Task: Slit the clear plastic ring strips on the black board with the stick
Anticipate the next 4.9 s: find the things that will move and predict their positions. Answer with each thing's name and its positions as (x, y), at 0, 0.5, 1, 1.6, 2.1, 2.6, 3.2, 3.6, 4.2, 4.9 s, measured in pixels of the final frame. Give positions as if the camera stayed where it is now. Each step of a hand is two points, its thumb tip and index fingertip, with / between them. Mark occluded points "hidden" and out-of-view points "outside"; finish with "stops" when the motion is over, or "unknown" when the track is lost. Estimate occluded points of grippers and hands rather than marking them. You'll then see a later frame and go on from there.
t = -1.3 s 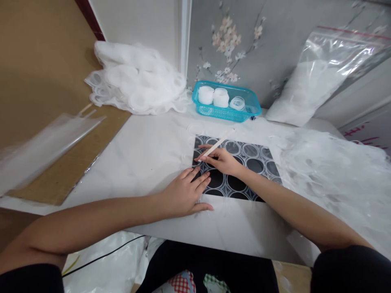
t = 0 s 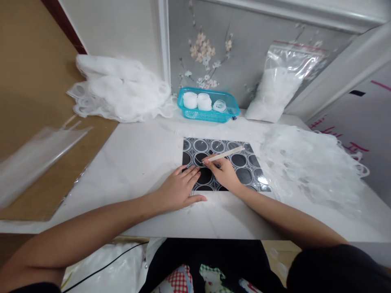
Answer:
white stick knife: (225, 154) (225, 154) (224, 156) (261, 126) outside hidden hidden (323, 91) (303, 93) (363, 88)
thin clear plastic ring: hidden hidden hidden hidden (301, 138) (339, 122) (382, 82) (321, 70) (308, 63) (335, 69)
left hand: (207, 200)/(201, 174) (206, 199)/(200, 173) (206, 199)/(202, 174) (204, 199)/(201, 174) (291, 105)/(287, 98) (322, 82)/(323, 65) unknown
right hand: (204, 159)/(202, 163) (204, 160)/(202, 164) (205, 162)/(201, 165) (242, 127)/(236, 130) (364, 80)/(319, 98) outside/(386, 93) outside (346, 72)/(317, 86) (317, 79)/(302, 89) (389, 68)/(354, 84)

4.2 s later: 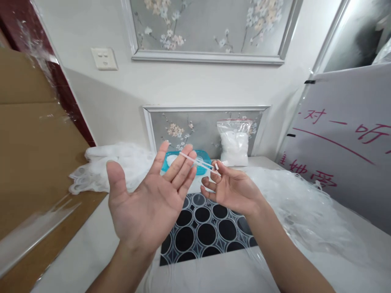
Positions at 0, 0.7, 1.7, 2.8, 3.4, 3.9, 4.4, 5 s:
white stick knife: (216, 167) (227, 169) (242, 160) (281, 219) outside (225, 200) (218, 205) (220, 235)
thin clear plastic ring: (198, 162) (199, 169) (213, 174) (259, 225) hidden hidden hidden hidden
left hand: (117, 155)/(169, 140) (131, 160)/(175, 149) (206, 185)/(211, 179) (256, 225)/(256, 233) (281, 166)/(265, 154) (219, 288)/(216, 224) outside/(214, 235) outside/(215, 234)
right hand: (217, 161)/(216, 164) (229, 161)/(225, 166) (230, 160)/(225, 164) (267, 211)/(262, 212) (321, 254)/(312, 245) (217, 205)/(214, 205) (207, 213)/(208, 215) (209, 230)/(205, 226)

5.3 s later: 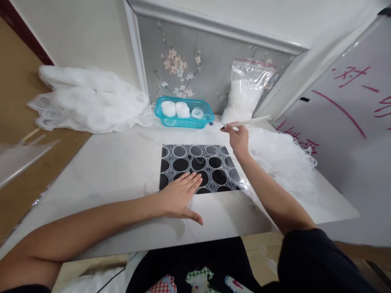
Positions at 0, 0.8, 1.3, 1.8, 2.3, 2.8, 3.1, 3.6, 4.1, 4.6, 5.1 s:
white stick knife: (246, 122) (219, 152) (218, 152) (218, 152) (268, 124) (248, 133) (254, 135) (289, 154) (257, 156) (251, 156) (262, 145)
thin clear plastic ring: hidden hidden hidden hidden (229, 138) (220, 152) (225, 156) (241, 171) (225, 177) (223, 177) (223, 169)
thin clear plastic ring: hidden hidden (196, 150) (181, 148) (183, 137) (193, 143) (192, 146) (188, 141) (191, 143) (191, 142) (212, 149)
left hand: (204, 221)/(204, 179) (202, 159)/(200, 163) (190, 152)/(189, 155) (182, 137)/(180, 139) (174, 102)/(184, 110) (172, 116)/(195, 109) (169, 120)/(193, 106) (169, 114)/(193, 105) (170, 118)/(194, 121) (165, 109)/(197, 118) unknown
right hand: (225, 127)/(223, 130) (213, 153)/(210, 156) (207, 157)/(205, 161) (207, 158)/(206, 162) (266, 116)/(260, 127) (252, 120)/(246, 130) (262, 122)/(250, 132) (292, 132)/(284, 145) (261, 138)/(255, 151) (253, 137)/(249, 149) (259, 134)/(258, 143)

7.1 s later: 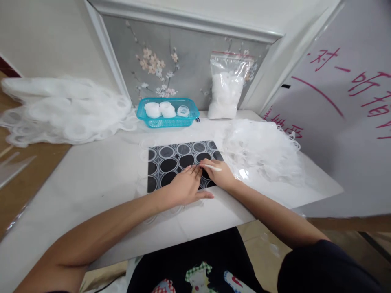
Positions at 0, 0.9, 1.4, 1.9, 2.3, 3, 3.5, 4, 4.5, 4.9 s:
white stick knife: (211, 167) (247, 118) (268, 78) (272, 85) (266, 102) (236, 121) (231, 120) (270, 111) (239, 148) (227, 152)
thin clear plastic ring: hidden (221, 155) (224, 143) (176, 123) (178, 127) (193, 140) (198, 138) hidden hidden hidden
left hand: (214, 197)/(203, 169) (147, 270)/(166, 220) (222, 116)/(224, 115) (152, 88)/(166, 109) (125, 85)/(169, 116) (118, 80)/(189, 95) (136, 87)/(202, 95) (182, 105)/(224, 106) (227, 188)/(216, 166) (226, 188)/(218, 166)
right hand: (203, 167)/(199, 168) (232, 123)/(222, 128) (267, 78)/(240, 97) (245, 81)/(228, 94) (253, 96)/(244, 112) (243, 102)/(234, 114) (236, 100)/(226, 113) (306, 69)/(286, 65) (223, 152)/(222, 158) (221, 152)/(220, 159)

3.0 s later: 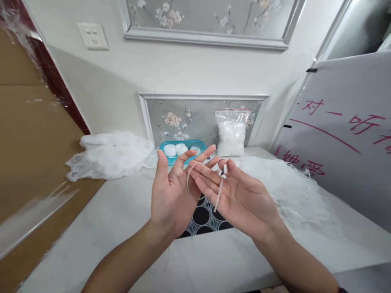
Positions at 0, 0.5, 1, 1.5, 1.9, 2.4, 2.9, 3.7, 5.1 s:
white stick knife: (225, 169) (223, 168) (254, 160) (253, 186) (241, 189) (241, 190) (245, 194) (243, 143) (235, 147)
thin clear plastic ring: hidden hidden hidden hidden hidden hidden hidden (207, 158) (199, 167)
left hand: (161, 148)/(197, 153) (169, 150)/(205, 152) (194, 156)/(225, 153) (245, 232)/(232, 205) (244, 232)/(233, 205) (244, 232)/(231, 206) (246, 238)/(235, 205) (197, 156)/(214, 170) (185, 153)/(197, 164)
right hand: (228, 158)/(223, 165) (225, 156)/(219, 164) (269, 136)/(255, 135) (236, 189)/(236, 195) (234, 189)/(234, 196) (235, 189)/(235, 197) (234, 195)/(231, 196) (225, 142)/(223, 147) (220, 151)/(213, 155)

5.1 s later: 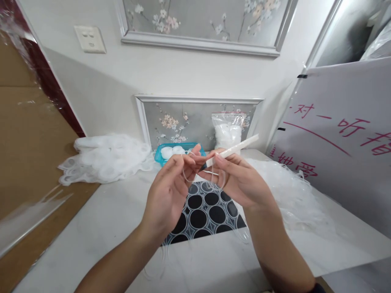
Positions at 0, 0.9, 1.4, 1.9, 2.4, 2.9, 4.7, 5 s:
white stick knife: (231, 151) (207, 155) (205, 154) (233, 143) (236, 142) (234, 143) (279, 110) (225, 149)
clear plastic sheet of rings: (197, 210) (197, 210) (197, 210) (197, 210) (197, 210) (197, 210) (200, 180) (194, 187)
left hand: (183, 156)/(194, 167) (204, 172)/(200, 176) (179, 151)/(179, 154) (167, 152)/(164, 151) (169, 154)/(166, 152) (175, 156)/(170, 158) (128, 125)/(117, 135) (158, 159)/(150, 166)
right hand: (217, 154)/(210, 159) (212, 149)/(200, 153) (194, 153)/(191, 155) (220, 138)/(217, 140) (224, 137)/(221, 139) (222, 138)/(219, 140) (269, 123)/(263, 127) (221, 154)/(224, 157)

